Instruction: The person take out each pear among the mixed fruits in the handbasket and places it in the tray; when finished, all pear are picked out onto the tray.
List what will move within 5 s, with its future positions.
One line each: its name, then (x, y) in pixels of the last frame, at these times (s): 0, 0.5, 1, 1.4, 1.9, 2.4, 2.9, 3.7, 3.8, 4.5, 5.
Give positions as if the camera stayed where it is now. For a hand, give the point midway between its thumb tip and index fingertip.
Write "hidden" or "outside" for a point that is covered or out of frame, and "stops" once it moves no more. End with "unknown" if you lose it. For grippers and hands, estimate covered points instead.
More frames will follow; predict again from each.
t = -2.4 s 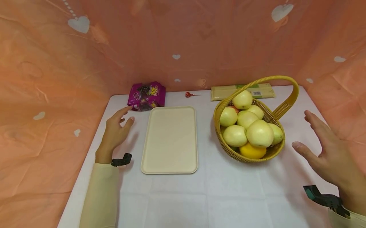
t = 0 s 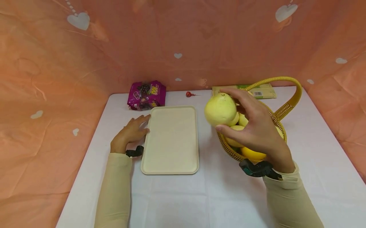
pale yellow pear: (221, 110) (185, 103) (166, 100) (158, 106) (159, 112) stops
right hand: (216, 111) (181, 102) (161, 99) (154, 105) (155, 111) (155, 112) (158, 114) (183, 145) (194, 147) (254, 144) (248, 140)

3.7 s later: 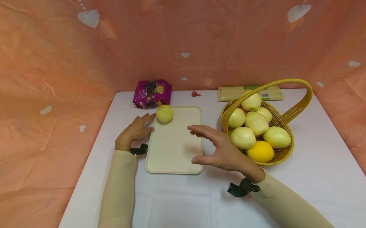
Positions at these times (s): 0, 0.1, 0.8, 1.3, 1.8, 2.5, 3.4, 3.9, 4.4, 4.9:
pale yellow pear: (242, 137) (242, 137) (242, 137) (242, 137) (242, 137) (245, 138) (229, 128) (198, 118) (186, 113) (184, 109)
right hand: (188, 144) (199, 147) (260, 146) (254, 142) (241, 140) (242, 139) (224, 129) (194, 118) (182, 111) (180, 107)

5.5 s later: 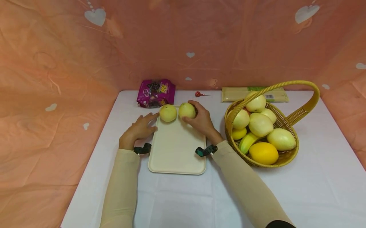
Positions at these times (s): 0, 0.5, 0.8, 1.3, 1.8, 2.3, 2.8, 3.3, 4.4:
right hand: (183, 109) (181, 109) (182, 110) (184, 114) (209, 144) (270, 140) (277, 138) (275, 139) (284, 135)

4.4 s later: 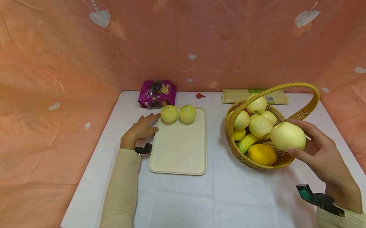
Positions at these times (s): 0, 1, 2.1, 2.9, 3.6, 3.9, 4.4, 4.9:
pale yellow pear: (288, 137) (219, 128) (168, 128) (165, 126) stops
right hand: (284, 136) (212, 129) (162, 128) (160, 125) (174, 134) (197, 146) (255, 148) (274, 128)

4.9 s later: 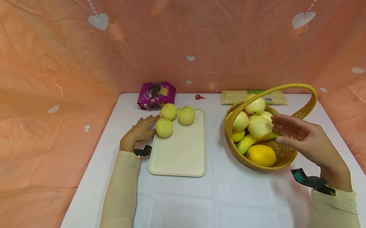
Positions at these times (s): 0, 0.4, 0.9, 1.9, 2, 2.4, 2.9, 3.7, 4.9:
pale yellow pear: (260, 127) (259, 127) (259, 132) (240, 126) (234, 125) (206, 124) (188, 121) (183, 128) (183, 128)
right hand: (273, 128) (258, 124) (255, 129) (237, 126) (230, 124) (202, 124) (183, 121) (179, 128) (202, 144)

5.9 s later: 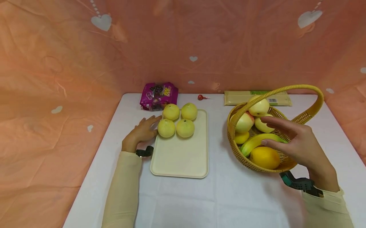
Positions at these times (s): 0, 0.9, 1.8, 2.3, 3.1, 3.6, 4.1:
pale yellow pear: (244, 122) (243, 122) (248, 125) (251, 134) (196, 142) (177, 146) (173, 146)
right hand: (261, 132) (239, 124) (244, 124) (248, 133) (192, 141) (173, 145) (168, 145)

